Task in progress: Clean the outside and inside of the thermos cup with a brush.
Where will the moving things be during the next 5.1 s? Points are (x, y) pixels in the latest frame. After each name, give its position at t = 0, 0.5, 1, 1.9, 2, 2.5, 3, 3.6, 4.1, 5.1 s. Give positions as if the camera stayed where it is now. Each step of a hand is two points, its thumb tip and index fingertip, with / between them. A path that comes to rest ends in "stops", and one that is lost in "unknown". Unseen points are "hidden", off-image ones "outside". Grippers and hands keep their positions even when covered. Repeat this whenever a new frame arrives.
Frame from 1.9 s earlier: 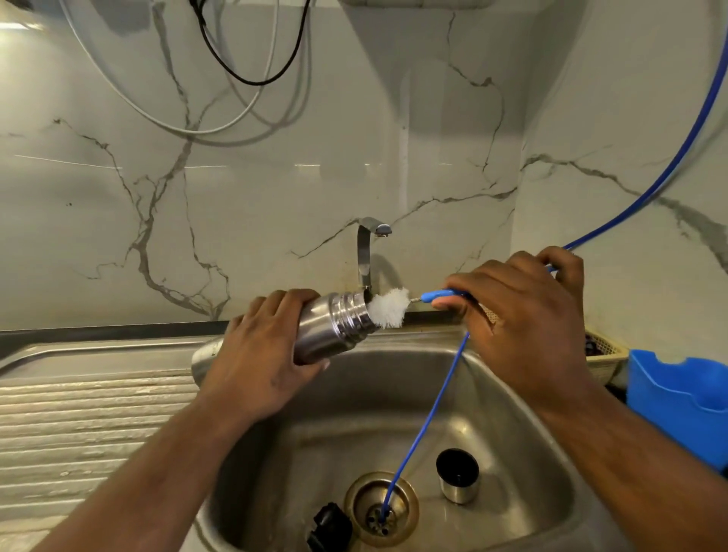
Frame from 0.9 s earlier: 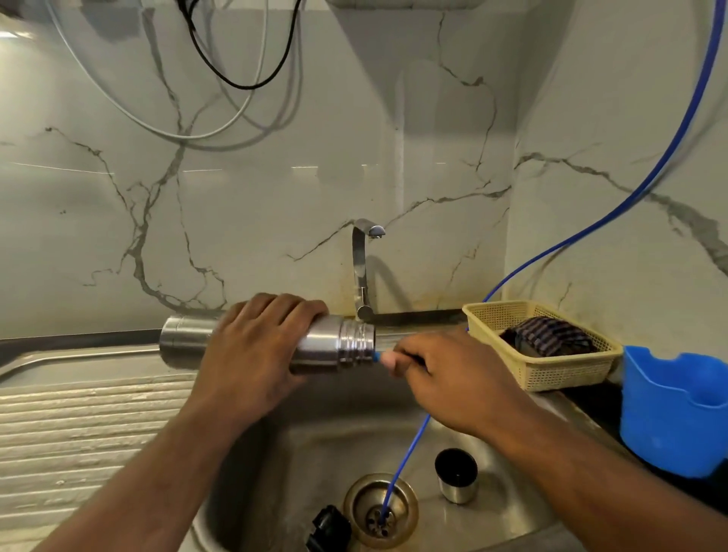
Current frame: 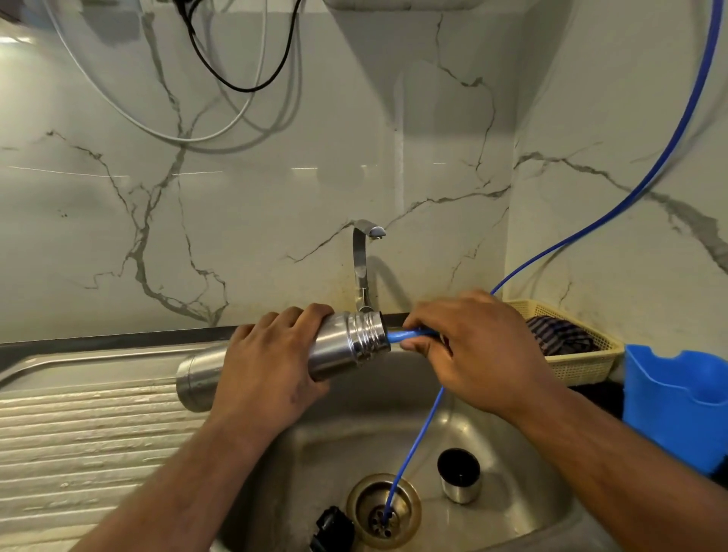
stainless steel thermos: (284, 359) (275, 360) (266, 359) (280, 370) (277, 368) (251, 356) (257, 346) (263, 334) (289, 355) (296, 357)
blue and white bottle brush: (398, 336) (384, 342) (382, 351) (381, 344) (380, 351) (388, 322) (388, 323) (387, 344) (401, 341) (403, 346)
left hand: (335, 376)/(331, 305) (321, 377)/(319, 310) (314, 378)/(318, 312) (319, 389)/(324, 325) (317, 388)/(323, 323) (296, 375)/(296, 311) (296, 373)/(295, 306) (315, 360)/(312, 295) (338, 379)/(329, 306) (336, 384)/(343, 317)
right hand: (400, 339)/(406, 334) (395, 355)/(392, 339) (380, 370)/(381, 342) (400, 353)/(397, 341) (395, 351)/(399, 350) (423, 317)/(429, 313) (431, 303)/(432, 311) (393, 327)/(415, 366) (407, 334)/(419, 349) (404, 347)/(405, 336)

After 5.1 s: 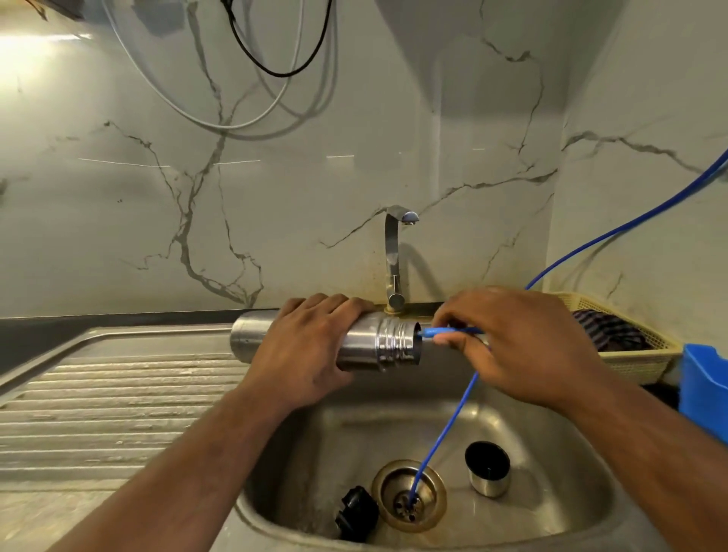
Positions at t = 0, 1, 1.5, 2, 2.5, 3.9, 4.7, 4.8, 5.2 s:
stainless steel thermos: (326, 339) (344, 331) (320, 347) (320, 331) (339, 323) (326, 316) (322, 328) (334, 338) (314, 329)
blue and white bottle brush: (433, 332) (442, 308) (437, 324) (432, 339) (430, 320) (436, 352) (428, 354) (428, 352) (432, 343)
left hand: (364, 368)/(373, 301) (385, 374)/(376, 285) (356, 376)/(362, 312) (355, 363)/(353, 299) (368, 367)/(363, 284) (350, 350)/(362, 289) (355, 362)/(368, 302) (369, 371)/(380, 303) (355, 359)/(358, 292)
right hand: (434, 333)/(436, 323) (464, 305)/(455, 293) (419, 357)/(424, 383) (414, 338)/(435, 339) (444, 336)/(437, 315) (436, 327)/(429, 370) (425, 343)/(440, 390) (440, 330)/(453, 345) (421, 311)/(438, 333)

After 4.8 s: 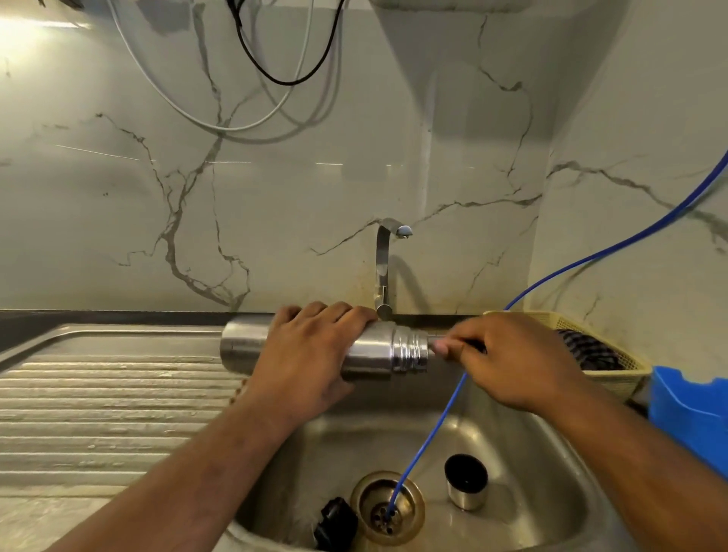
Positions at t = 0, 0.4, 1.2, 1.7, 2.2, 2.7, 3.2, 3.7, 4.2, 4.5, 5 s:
stainless steel thermos: (325, 346) (306, 336) (330, 353) (330, 362) (318, 367) (321, 369) (323, 361) (361, 353) (404, 360) (446, 387) (432, 402)
blue and white bottle brush: (419, 364) (424, 355) (432, 338) (432, 339) (422, 352) (423, 362) (437, 329) (509, 250) (647, 175) outside outside
left hand: (357, 381)/(373, 314) (344, 368)/(352, 301) (356, 384)/(374, 315) (354, 391)/(371, 327) (351, 387)/(362, 332) (355, 389)/(358, 327) (357, 390)/(356, 324) (379, 394)/(370, 331) (457, 366)/(413, 310) (496, 376)/(447, 332) (482, 398)/(432, 344)
right hand: (431, 343)/(442, 359) (414, 324)/(428, 346) (439, 337)/(447, 335) (440, 336)/(441, 331) (423, 354)/(434, 353) (420, 357)/(442, 369) (479, 312)/(479, 315) (605, 193)/(565, 203) outside outside outside

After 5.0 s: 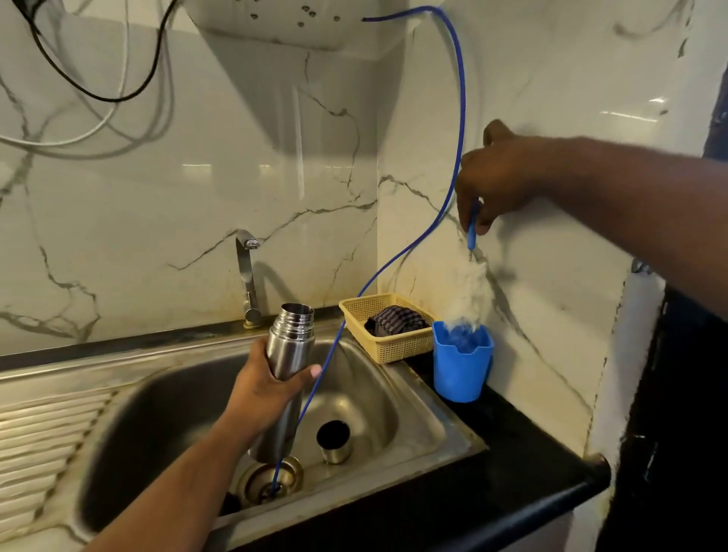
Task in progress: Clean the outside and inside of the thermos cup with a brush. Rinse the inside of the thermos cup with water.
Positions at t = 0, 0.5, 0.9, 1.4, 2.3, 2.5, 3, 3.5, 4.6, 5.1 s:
stainless steel thermos: (283, 382) (283, 384) (261, 365) (261, 353) (261, 384) (263, 383) (269, 373) (267, 375) (266, 377) (258, 358)
blue and white bottle brush: (470, 279) (477, 281) (473, 328) stops
chrome faucet handle: (254, 315) (254, 315) (254, 315) (254, 315) (254, 315) (254, 315) (251, 302) (248, 306) (249, 305) (242, 304)
left hand: (319, 369)/(282, 336) (319, 371)/(283, 336) (286, 339)/(255, 322) (243, 367)/(247, 400) (239, 329)/(237, 305) (238, 336)/(237, 314) (256, 296)/(259, 297) (239, 292)/(247, 299) (239, 298)/(250, 308) (233, 349)/(236, 386)
right hand: (479, 231)/(470, 227) (470, 256)/(453, 227) (317, 308)/(303, 265) (307, 351)/(267, 325) (243, 414)/(259, 372) (235, 406)/(259, 373) (244, 374)/(271, 361) (243, 379)/(267, 360) (244, 383)/(268, 357) (235, 363)/(265, 340)

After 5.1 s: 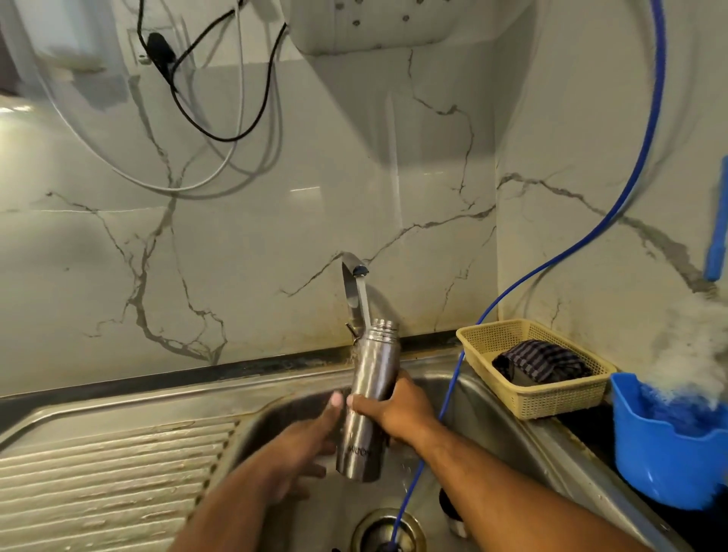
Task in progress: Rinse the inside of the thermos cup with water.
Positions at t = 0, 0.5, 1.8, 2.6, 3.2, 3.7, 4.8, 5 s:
stainless steel thermos: (371, 401) (356, 385) (378, 391) (358, 431) (381, 451) (376, 455) (371, 409) (369, 399)
left hand: (346, 394)/(349, 432) (348, 392)/(325, 364) (392, 349)/(366, 337) (374, 484)/(345, 453) (362, 491)/(338, 448) (327, 469)/(324, 441) (315, 441)/(325, 434) (306, 431)/(317, 426)
right hand: (347, 407)/(376, 378) (399, 365)/(410, 374) (399, 395)/(385, 438) (370, 372)/(402, 352) (348, 427)/(376, 398) (344, 433)/(372, 404) (350, 414)/(376, 391) (348, 409)/(375, 387)

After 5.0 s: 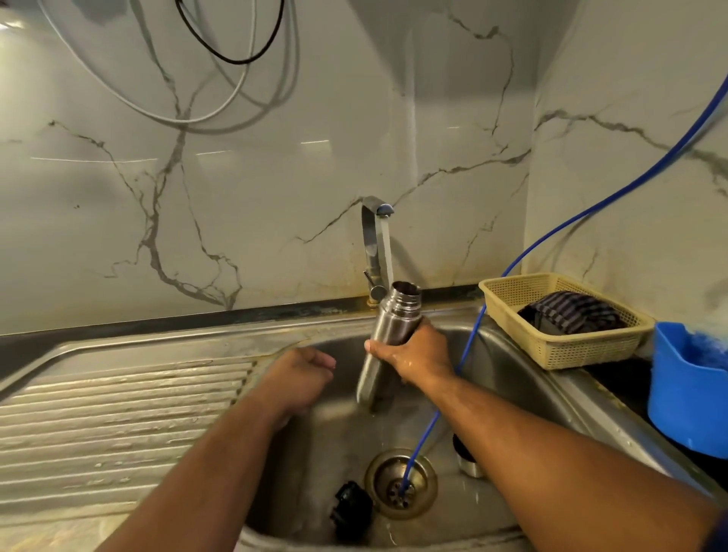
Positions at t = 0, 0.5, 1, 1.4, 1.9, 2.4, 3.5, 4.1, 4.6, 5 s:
stainless steel thermos: (388, 345) (399, 380) (393, 365) (399, 375) (365, 336) (360, 372) (342, 342) (392, 385) (393, 373) (385, 355)
left hand: (325, 371)/(335, 367) (330, 399)/(339, 394) (328, 393)/(343, 387) (330, 396)/(344, 387) (337, 390)/(321, 353) (382, 344)/(342, 298) (292, 317)/(281, 334) (379, 410)/(373, 424) (361, 403)/(362, 408) (342, 393)/(355, 390)
right hand: (366, 353)/(394, 334) (369, 365)/(398, 345) (371, 364)/(397, 347) (371, 363)/(396, 343) (405, 283)/(418, 296) (368, 402)/(363, 427) (399, 306)/(395, 323) (360, 370)/(387, 350) (367, 353)/(396, 336) (365, 350)/(392, 331)

